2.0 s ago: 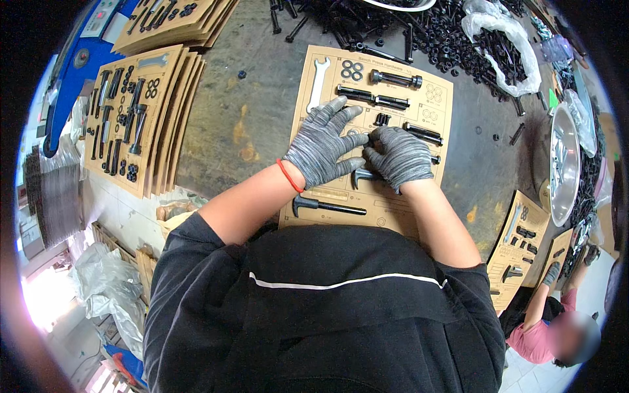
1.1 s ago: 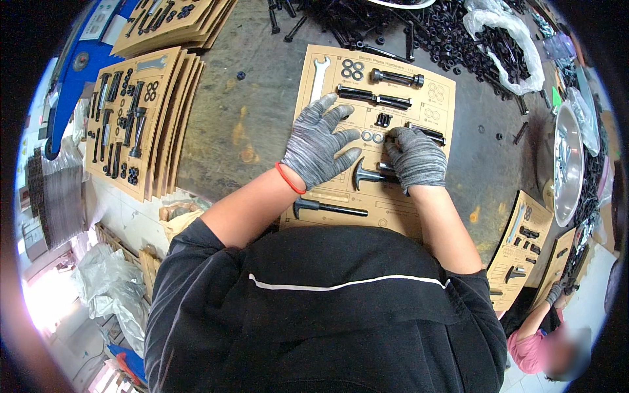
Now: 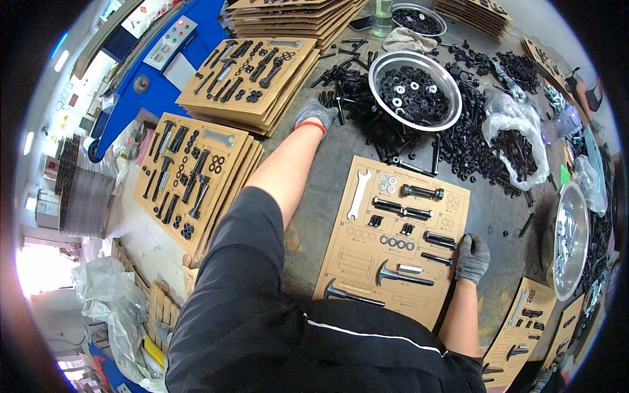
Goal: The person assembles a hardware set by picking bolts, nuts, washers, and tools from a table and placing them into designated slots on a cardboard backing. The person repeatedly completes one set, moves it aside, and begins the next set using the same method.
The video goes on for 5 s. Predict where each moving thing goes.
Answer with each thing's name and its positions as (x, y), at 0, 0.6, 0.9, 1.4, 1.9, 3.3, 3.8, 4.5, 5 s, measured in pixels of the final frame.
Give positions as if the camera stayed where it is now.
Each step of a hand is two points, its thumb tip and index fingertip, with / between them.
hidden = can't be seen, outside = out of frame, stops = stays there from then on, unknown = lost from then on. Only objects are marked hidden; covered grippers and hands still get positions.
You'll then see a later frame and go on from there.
bunch of black bolts: (327, 101) (312, 178) (302, 220) (282, 236) (339, 255) (360, 260) stops
long black bolt: (526, 225) (526, 225) (526, 225) (526, 225) (526, 225) (526, 225) (490, 253) (410, 299) (411, 303)
left hand: (333, 112)/(316, 106) (315, 193)/(312, 185) (301, 232)/(287, 220) (282, 249)/(276, 236) (330, 268)/(329, 254) (332, 193)/(325, 175) (337, 195)/(331, 175) (342, 196)/(337, 182) (334, 195)/(328, 183)
right hand: (466, 238)/(468, 238) (474, 232)/(475, 231) (353, 214)/(350, 199) (319, 200)/(316, 192) (354, 201)/(355, 191) (520, 235)/(532, 234) (526, 263)/(531, 261) (415, 299)/(415, 296) (464, 271)/(472, 263)

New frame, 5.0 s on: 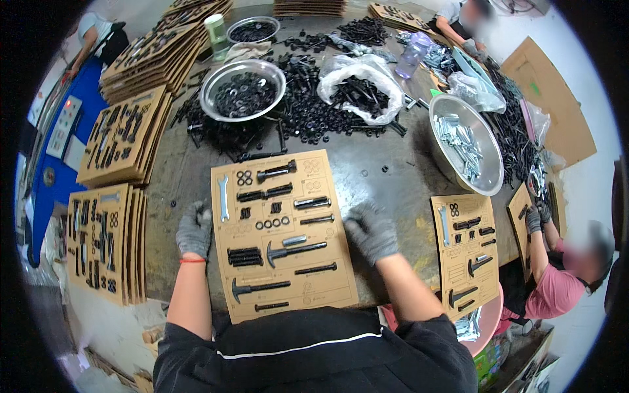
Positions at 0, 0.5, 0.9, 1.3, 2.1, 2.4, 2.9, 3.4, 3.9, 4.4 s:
cardboard backing with hardware: (278, 238) (278, 238) (278, 238) (278, 238) (282, 235) (274, 239) (256, 239) stops
silver metal sleeve: hidden hidden hidden (292, 211) (237, 286) stops
left hand: (207, 213)/(200, 205) (203, 218)/(196, 211) (208, 212)/(202, 203) (211, 211)/(203, 206) (231, 238)/(219, 220) (209, 226)/(209, 214) (183, 229)/(177, 222) (188, 225)/(181, 217) (238, 245)/(227, 207) outside
right hand: (349, 223)/(354, 213) (400, 108)/(404, 109) (402, 108)/(407, 111) (333, 201)/(334, 190) (343, 240)/(351, 223) (333, 249)/(341, 229) (318, 200)/(331, 178) (323, 142)/(336, 128) (320, 162)/(331, 140) (332, 188)/(347, 165)

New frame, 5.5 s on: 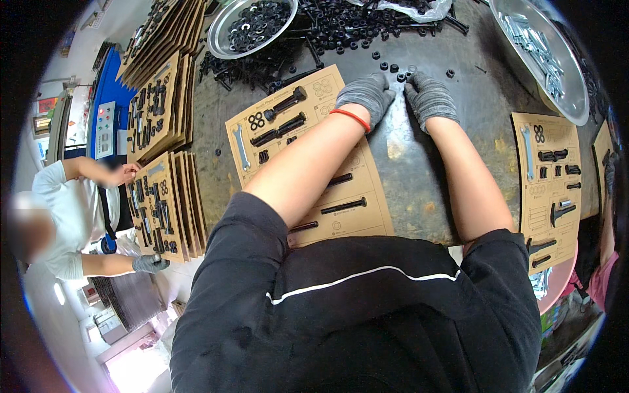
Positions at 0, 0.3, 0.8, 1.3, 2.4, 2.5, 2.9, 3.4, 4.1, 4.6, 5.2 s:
bunch of four black nuts: hidden hidden hidden (378, 96) (320, 88) stops
bunch of four black nuts: hidden hidden hidden hidden (390, 70) (393, 69) hidden hidden (258, 178) stops
left hand: (393, 94)/(381, 87) (384, 88)/(372, 79) (383, 88)/(367, 75) (379, 106)/(370, 87) (394, 85)/(380, 62) (397, 80)/(385, 63) (383, 78)/(377, 71) (246, 157)/(241, 148) (258, 184)/(253, 171) (245, 165)/(238, 158) (243, 165)/(236, 158)
right hand: (404, 87)/(410, 79) (402, 91)/(402, 74) (399, 96)/(397, 79) (401, 100)/(402, 84) (408, 83)/(413, 66) (406, 83)/(409, 70) (410, 79)/(416, 73) (384, 96)/(387, 86) (284, 161)/(280, 154) (408, 76)/(411, 67) (357, 78)/(355, 68)

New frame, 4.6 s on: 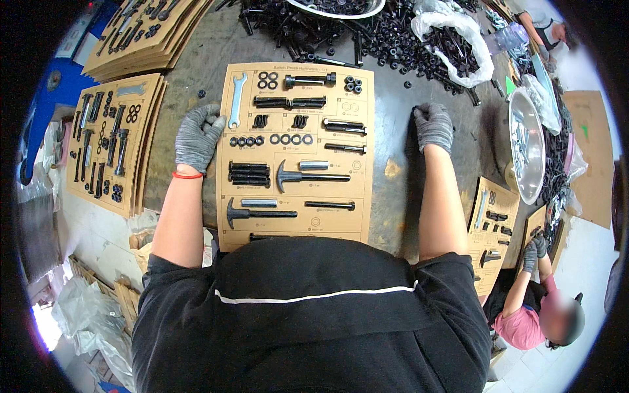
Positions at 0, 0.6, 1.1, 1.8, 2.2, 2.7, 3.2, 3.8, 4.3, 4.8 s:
pair of black nuts: hidden (378, 88) (350, 108) stops
black hex nut: hidden hidden hidden hidden hidden hidden (385, 148) (357, 164) stops
left hand: (223, 122)/(219, 110) (220, 120)/(215, 109) (220, 119)/(215, 109) (219, 119)/(215, 109) (220, 119)/(216, 110) (221, 118)/(216, 109) (220, 115)/(216, 107) stops
right hand: (416, 112)/(421, 106) (379, 92)/(380, 82) (398, 76)/(405, 69) (386, 73)/(394, 66) (376, 70)/(385, 58) (384, 69)/(390, 66) (388, 150)/(389, 141) (365, 180)/(368, 171) (325, 229)/(327, 219) (367, 148)/(372, 135)

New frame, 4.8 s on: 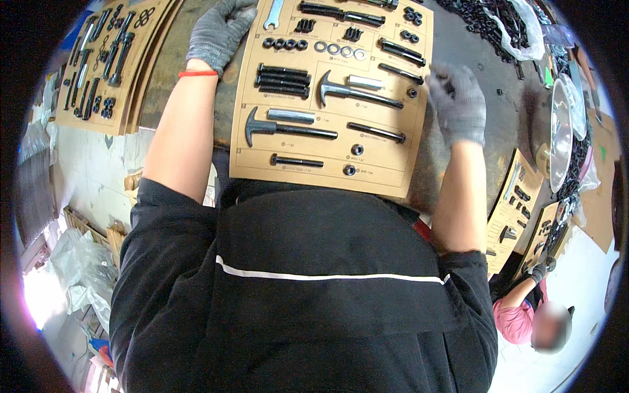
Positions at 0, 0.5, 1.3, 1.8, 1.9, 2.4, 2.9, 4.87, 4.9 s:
cardboard backing with hardware: (337, 71) (337, 71) (343, 73) (341, 71) (344, 72) (287, 34) (241, 61) (404, 59) (404, 59)
left hand: (253, 16)/(250, 9) (255, 20)/(253, 10) (284, 87)/(254, 62) (262, 53)/(268, 52) (262, 53)/(270, 45) (170, 71)/(181, 43) (147, 195)/(133, 164) (501, 214)/(513, 200) (502, 212)/(513, 199)
right hand: (424, 82)/(431, 70) (410, 40)/(411, 28) (422, 110)/(433, 94) (434, 91)/(438, 81) (437, 92)/(442, 82) (457, 28)/(456, 10) outside (558, 295)/(566, 293) (556, 296)/(563, 293)

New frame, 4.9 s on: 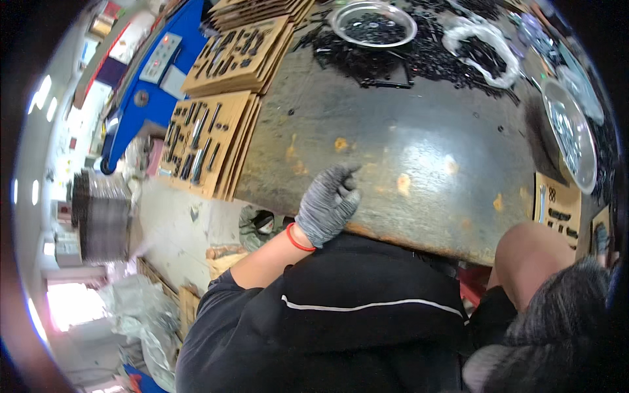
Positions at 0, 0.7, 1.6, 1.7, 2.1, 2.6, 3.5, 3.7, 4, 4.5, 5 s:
cardboard backing with hardware: (558, 216) (558, 216) (591, 261) (588, 266) (526, 270) (431, 207) (380, 161) (385, 163) stops
bunch of metal washers: hidden hidden hidden hidden hidden hidden hidden hidden (396, 33) (391, 28) (381, 132)
left hand: (356, 193)/(356, 166) (479, 137)/(466, 105) (469, 134)/(468, 127) (469, 137)/(468, 128) (439, 157)/(437, 150) (325, 173)/(319, 170) (336, 102)/(332, 108) (333, 100)/(328, 105) (327, 102)/(323, 106) (330, 102)/(325, 106) (364, 144)/(361, 141)
right hand: (588, 291)/(609, 256) (561, 341)/(565, 333) (526, 323)/(536, 305) (522, 327)/(534, 307) (487, 344)/(498, 324) (441, 299)/(448, 280) (382, 204)/(379, 199) (400, 60)/(401, 56) (396, 40)/(400, 34) (393, 33)/(392, 28) (397, 129)/(388, 123)

